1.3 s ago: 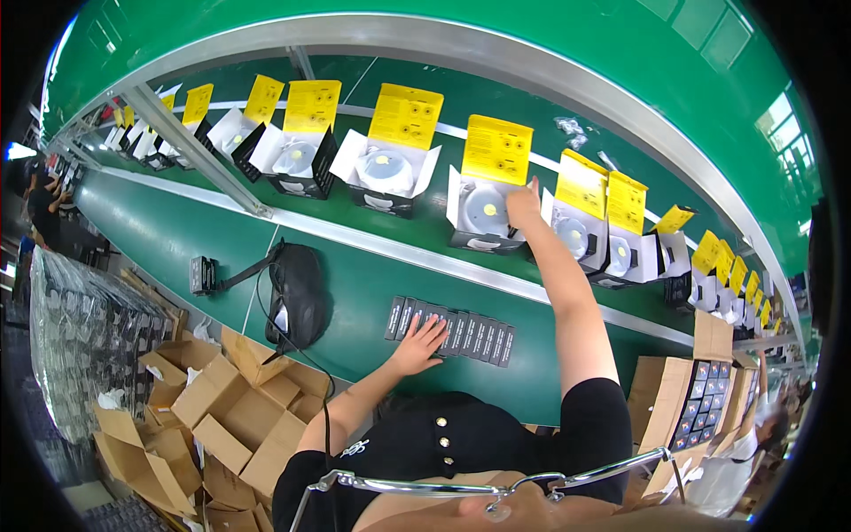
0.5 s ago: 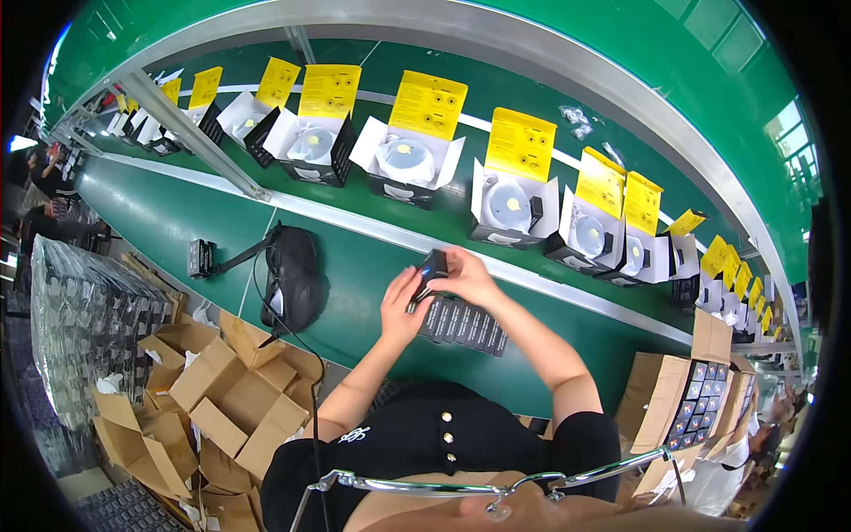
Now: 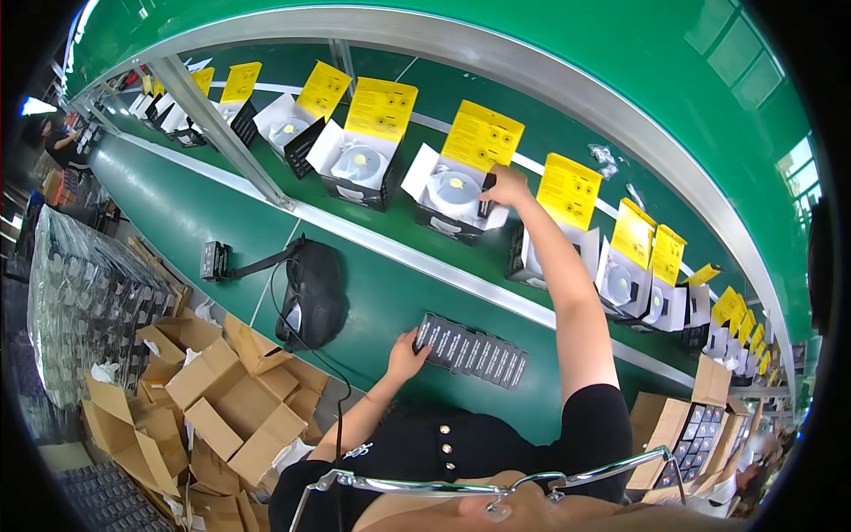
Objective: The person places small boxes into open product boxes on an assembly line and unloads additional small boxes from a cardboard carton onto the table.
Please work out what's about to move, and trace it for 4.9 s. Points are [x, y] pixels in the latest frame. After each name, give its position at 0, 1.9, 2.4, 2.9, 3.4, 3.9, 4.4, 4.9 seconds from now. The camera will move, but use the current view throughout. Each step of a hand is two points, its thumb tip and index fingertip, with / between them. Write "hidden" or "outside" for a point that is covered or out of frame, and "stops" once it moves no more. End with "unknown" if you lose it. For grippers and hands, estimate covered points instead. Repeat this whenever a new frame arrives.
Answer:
small black box: [488, 193] [504, 188] stops
small black box: [425, 332] [396, 289] [399, 161] [396, 174] [407, 164] stops
small black box: [435, 336] [435, 336] [435, 336] [435, 336] [367, 302] [360, 297] [350, 292] [363, 284]
left hand: [429, 347]/[417, 329] [376, 315]/[366, 292] [355, 328]/[345, 305] [354, 319]/[348, 301] [353, 315]/[353, 303] [341, 321]/[341, 297] [328, 322]/[329, 299] [319, 280]/[303, 251]
right hand: [486, 201]/[494, 177] [394, 304]/[396, 260] [389, 167]/[397, 142] [390, 167]/[394, 161] [368, 307]/[376, 285] [359, 299]/[372, 276] [353, 305]/[366, 279] [359, 296]/[380, 272]

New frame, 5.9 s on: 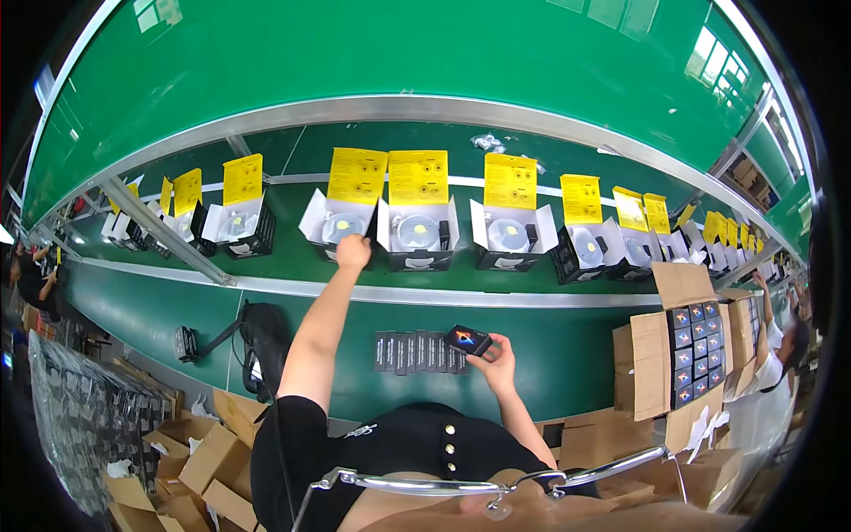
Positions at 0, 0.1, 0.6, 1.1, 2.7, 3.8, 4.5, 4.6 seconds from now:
small black box: [468, 340] [457, 337] [367, 209] [380, 231] [362, 238] stops
open product box with yellow lid: [340, 230] [346, 234] [357, 236] stops
left hand: [369, 240]/[363, 244] [384, 250]/[380, 247] [339, 349]/[320, 338] [334, 349]/[315, 339] unknown
right hand: [468, 359]/[489, 337] [460, 351]/[481, 329] [376, 218]/[387, 189] [387, 229]/[388, 222] [412, 410]/[452, 375] [387, 418]/[430, 382] [383, 413]/[421, 382] [389, 407]/[416, 375]

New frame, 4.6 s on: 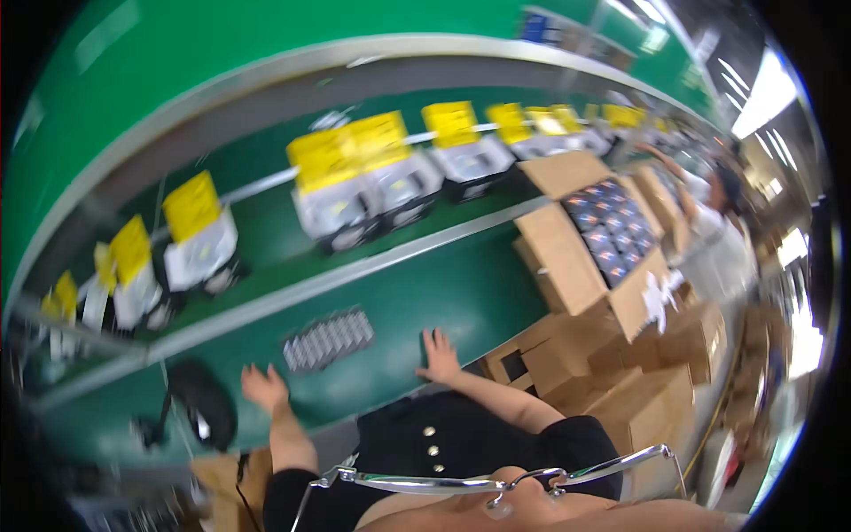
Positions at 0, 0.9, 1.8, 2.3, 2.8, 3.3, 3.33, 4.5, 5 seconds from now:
small black box: [363, 327] [363, 327] [358, 329] [265, 250] [248, 242] [221, 240] stops
small black box: [349, 340] [349, 340] [349, 340] [349, 340] [349, 340] [349, 340] [349, 340] [182, 270] [199, 271]
left hand: [270, 369]/[253, 366] [259, 378]/[240, 376] [251, 379]/[236, 378] [251, 383]/[234, 382] unknown
right hand: [418, 372]/[428, 330] [369, 371]/[353, 343] [365, 350]/[372, 326] [280, 251]/[281, 224] [264, 243]/[255, 233] [324, 356]/[308, 327] [329, 363]/[312, 334] [182, 281]/[174, 253] [200, 272]/[194, 264]

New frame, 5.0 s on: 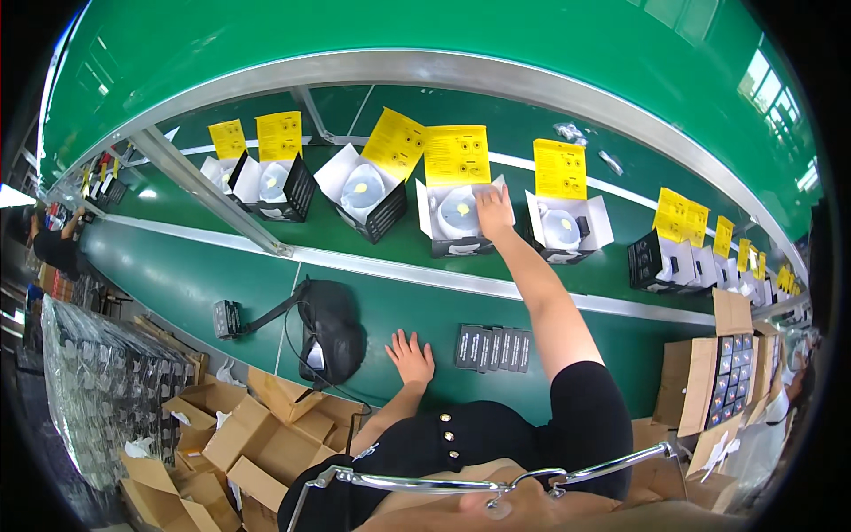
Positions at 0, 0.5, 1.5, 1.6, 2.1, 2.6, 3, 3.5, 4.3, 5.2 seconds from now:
small black box: [524, 351] [524, 351] [375, 200] [375, 206] [412, 209] [408, 212] [360, 213] stops
small black box: [513, 350] [513, 350] [513, 350] [513, 350] [513, 350] [513, 350] [513, 350] [489, 342] [395, 213] [326, 187]
open product box with yellow lid: [362, 193] [362, 193] [329, 200] [331, 199] [347, 216] [317, 223] stops
left hand: [429, 347]/[414, 333] [411, 346]/[396, 332] [393, 345]/[378, 331] [391, 344]/[376, 330] [379, 343]/[365, 329] [366, 341]/[351, 327] unknown
right hand: [490, 216]/[485, 203] [523, 379]/[529, 372] [361, 213]/[364, 181] [366, 221]/[365, 194] [415, 214]/[412, 191] [423, 221]/[420, 203] [403, 229]/[402, 211] [455, 362]/[472, 350] [348, 235]/[359, 197] [322, 191]/[321, 181]

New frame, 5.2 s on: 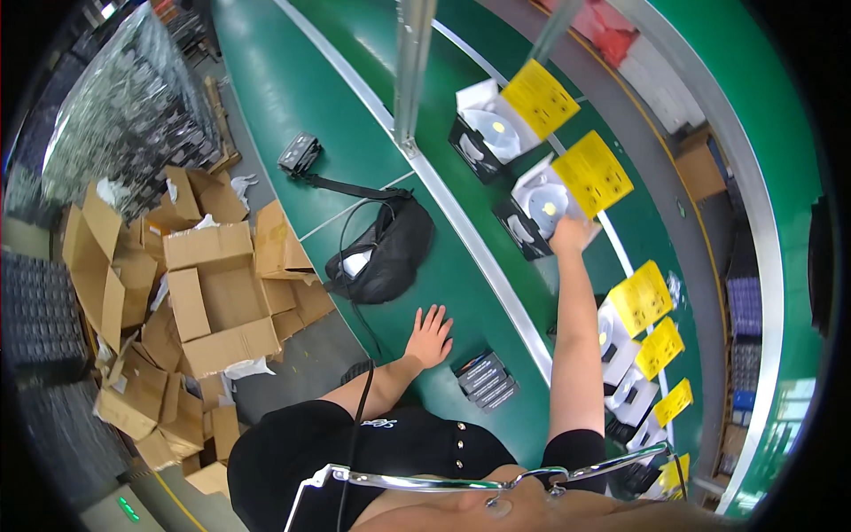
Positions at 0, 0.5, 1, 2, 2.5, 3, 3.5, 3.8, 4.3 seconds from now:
small black box: [500, 394] [500, 394] [525, 392] [603, 353] [598, 174] [533, 187] [554, 180] stops
left hand: [451, 341]/[451, 320] [449, 336]/[448, 314] [447, 330]/[445, 307] [435, 326]/[433, 300] [429, 319]/[429, 294] [421, 316]/[421, 291] [419, 306]/[419, 283] [455, 320]/[458, 291] [572, 452]/[583, 443]
right hand: [561, 237]/[567, 228] [525, 352]/[547, 340] [481, 410]/[519, 407] [560, 370]/[593, 361] [579, 170]/[614, 158] [539, 173]/[544, 171] [538, 316]/[555, 308] [472, 476]/[484, 477] outside

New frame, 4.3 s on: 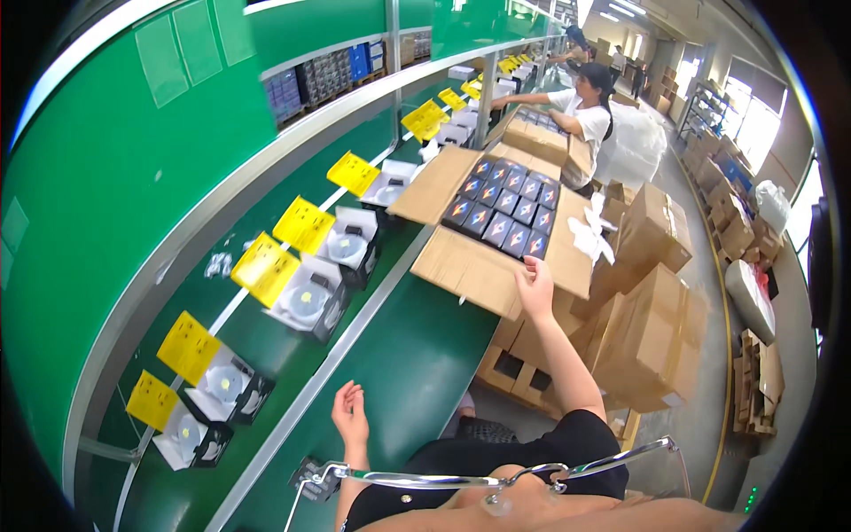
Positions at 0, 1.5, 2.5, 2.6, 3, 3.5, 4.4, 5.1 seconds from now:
stack of small black boxes: [516, 241] [516, 241] [526, 238] [528, 239] [545, 234] [565, 260] outside outside
left hand: [359, 394]/[352, 383] [493, 220]/[491, 242] [510, 239]/[517, 250] [515, 236]/[523, 246] [524, 236]/[532, 245] [459, 351]/[462, 341] outside [455, 363]/[447, 345]
right hand: [516, 274]/[524, 261] [529, 266]/[528, 242] [527, 233]/[520, 241] [528, 230]/[520, 244] [536, 226]/[524, 239] [573, 270]/[523, 247] outside/[338, 511] [523, 231]/[522, 248]

